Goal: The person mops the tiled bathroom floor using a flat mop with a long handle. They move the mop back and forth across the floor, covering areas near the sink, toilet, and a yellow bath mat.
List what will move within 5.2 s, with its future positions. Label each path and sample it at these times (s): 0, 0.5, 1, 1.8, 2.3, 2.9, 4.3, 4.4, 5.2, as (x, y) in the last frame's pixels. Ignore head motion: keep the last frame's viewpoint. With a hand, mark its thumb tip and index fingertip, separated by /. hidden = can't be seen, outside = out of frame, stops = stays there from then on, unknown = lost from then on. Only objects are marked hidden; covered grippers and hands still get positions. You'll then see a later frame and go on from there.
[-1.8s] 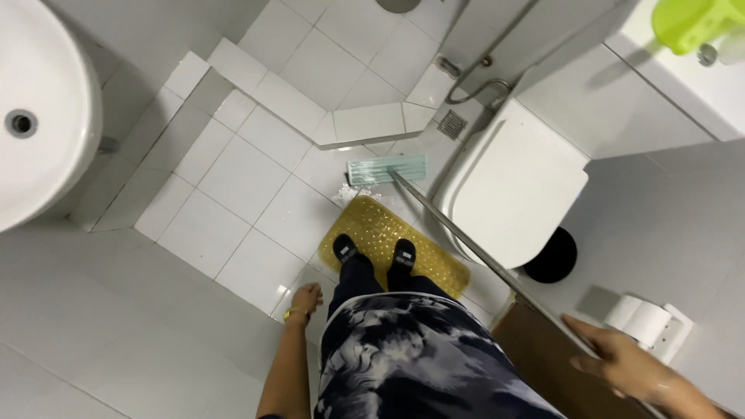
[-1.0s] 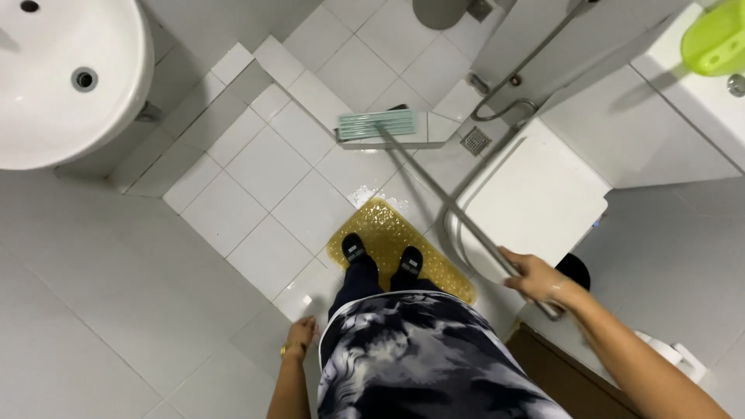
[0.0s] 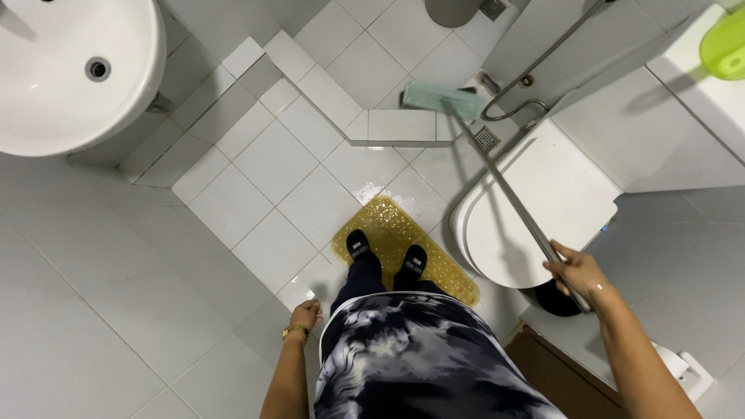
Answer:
long-handled flat mop with teal head: (510, 196) (497, 221) (414, 198) (378, 118) (405, 219) (278, 253) (424, 199) (385, 208) (234, 164)
left hand: (320, 300)/(319, 298) (319, 308)/(322, 307) (307, 304)/(311, 303) (287, 310)/(293, 309) (332, 293)/(339, 298) (337, 355)/(341, 354) (352, 350)/(359, 353) (336, 342)/(345, 340) (325, 382)/(334, 379)
right hand: (546, 264)/(553, 244) (531, 301)/(532, 274) (446, 270)/(451, 238) (431, 202)/(427, 170) (523, 282)/(494, 253) (350, 219)/(355, 211) (552, 199)/(531, 180) (493, 198)/(474, 183) (290, 143)/(282, 137)

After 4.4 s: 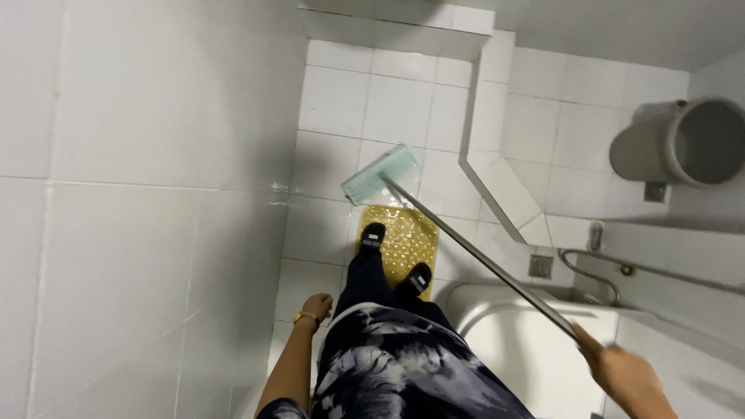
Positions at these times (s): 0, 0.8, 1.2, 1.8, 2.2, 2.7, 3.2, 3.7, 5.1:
long-handled flat mop with teal head: (484, 260) (429, 108) (477, 155) (470, 286) (488, 345) (431, 277) (516, 334) (517, 369) (455, 272)
left hand: (331, 297)/(335, 300) (290, 312)/(295, 315) (301, 298)/(305, 297) (348, 303)/(349, 304) (362, 305)/(359, 303) (349, 284)/(348, 281) (349, 280)/(346, 277) (468, 295)/(464, 301) outside
right hand: (582, 352)/(575, 324) (491, 147)/(485, 133) (511, 220)/(509, 214) (494, 381)/(500, 365) outside (464, 353)/(459, 353) outside outside (476, 360)/(474, 380)

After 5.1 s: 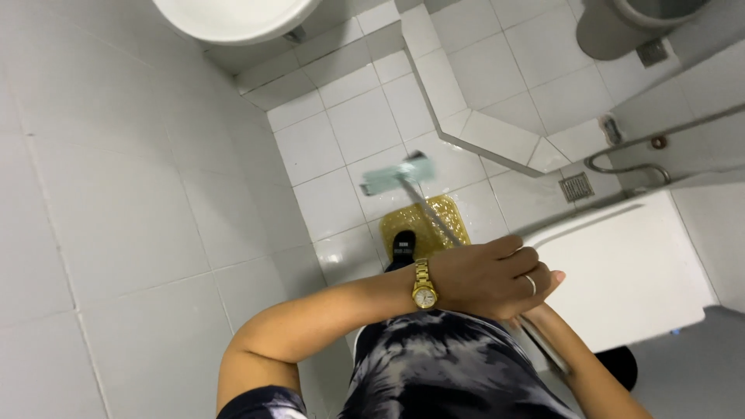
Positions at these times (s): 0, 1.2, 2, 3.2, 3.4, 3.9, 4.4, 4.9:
long-handled flat mop with teal head: (442, 226) (445, 251) (420, 191) (448, 268) (501, 284) (537, 284) (431, 263) (543, 276)
left hand: (550, 284)/(545, 279) (349, 353)/(348, 345) (329, 302)/(330, 295) (351, 302)/(351, 295) (356, 302)/(355, 293) (354, 292)/(355, 285) (349, 284)/(350, 278) (348, 289)/(349, 285)
right hand: (501, 295)/(510, 316) (464, 286)/(459, 266) (428, 226)/(438, 215) (466, 306)/(467, 286) (520, 325)/(520, 307) (539, 325)/(549, 311) (449, 299)/(453, 281) (563, 304)/(554, 294)

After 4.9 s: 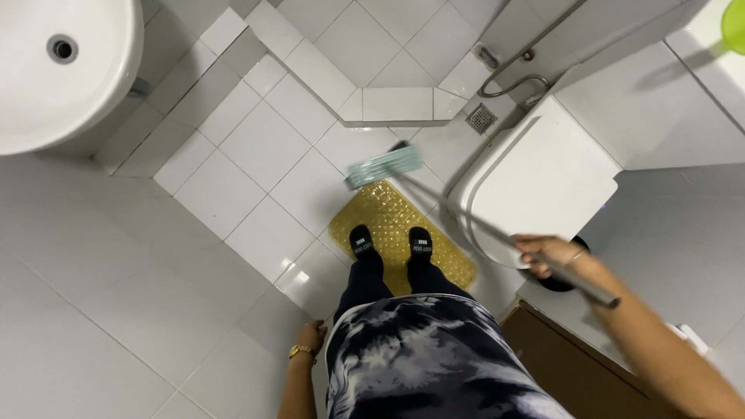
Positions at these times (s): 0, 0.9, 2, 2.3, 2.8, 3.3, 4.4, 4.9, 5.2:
long-handled flat mop with teal head: (490, 229) (513, 242) (542, 205) (487, 269) (370, 245) (483, 248) (369, 283) (423, 223) (398, 280)
left hand: (327, 324)/(325, 318) (325, 311)/(322, 306) (335, 330)/(333, 325) (321, 317)/(319, 312) (317, 298)/(316, 291) (339, 278)/(340, 271) (213, 208)/(215, 206) (273, 198)/(276, 196) (278, 196)/(280, 196)
right hand: (517, 248)/(505, 240) (545, 265)/(529, 247) (558, 226)/(549, 214) (507, 298)/(497, 268) (392, 271)/(386, 252) (507, 275)/(505, 260) (355, 303)/(375, 296) (410, 244)/(420, 231) (385, 297)/(400, 287)

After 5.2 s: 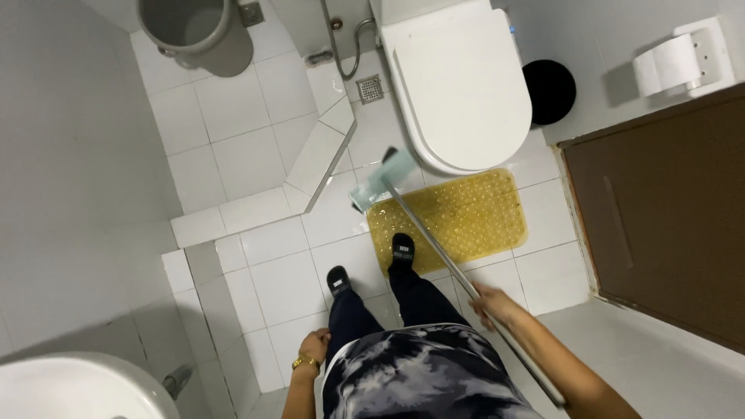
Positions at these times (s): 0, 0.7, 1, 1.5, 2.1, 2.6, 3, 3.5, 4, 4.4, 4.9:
long-handled flat mop with teal head: (462, 279) (408, 266) (469, 309) (463, 296) (387, 336) (518, 344) (546, 369) (571, 276) (552, 240) (576, 320) (579, 316)
left hand: (331, 330)/(332, 326) (292, 344)/(295, 339) (289, 342)/(292, 337) (283, 344)/(287, 338) (271, 348)/(274, 342) (296, 322)/(298, 318) (305, 309)/(307, 306) (345, 281)/(344, 279) (377, 262)/(376, 258) (376, 242)/(375, 239) (370, 260)/(367, 256)
right hand: (470, 303)/(471, 280) (414, 293)/(409, 271) (470, 327)/(475, 307) (457, 319)/(474, 302) (390, 363)/(396, 336) (519, 368)/(524, 345) (542, 388)/(551, 371) (570, 288)/(567, 279) (542, 249)/(543, 244) (571, 336)/(563, 328) (568, 314)/(563, 315)

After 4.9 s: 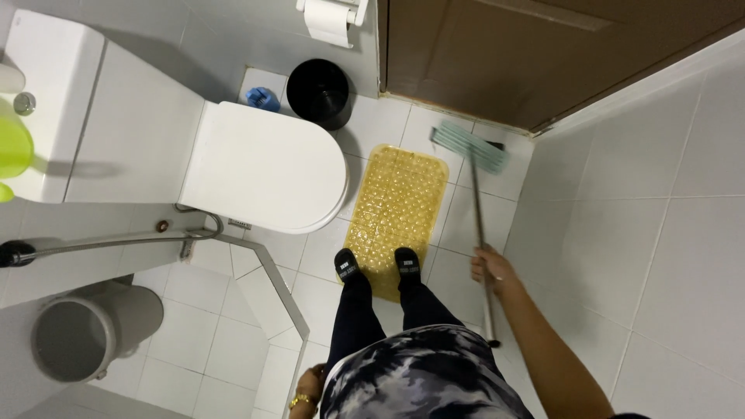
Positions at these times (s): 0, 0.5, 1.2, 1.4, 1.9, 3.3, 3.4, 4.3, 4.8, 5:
long-handled flat mop with teal head: (481, 237) (461, 208) (479, 234) (467, 229) (524, 227) (462, 371) (454, 345) (493, 281) (450, 412) (445, 373)
left hand: (333, 364)/(332, 360) (325, 363)/(325, 357) (336, 358)/(337, 355) (335, 357)/(337, 352) (311, 307)/(313, 303) (403, 304)/(417, 291) (431, 349)/(468, 332) (443, 335)/(438, 317) outside outside/(420, 395)
right hand: (471, 247)/(473, 247) (462, 225)/(460, 219) (469, 251)/(471, 243) (462, 248)/(461, 233) (519, 238)/(518, 237) (454, 371)/(451, 378) (451, 338)/(446, 342) (468, 268)/(464, 270) (425, 385)/(419, 393) (417, 347)/(421, 341)

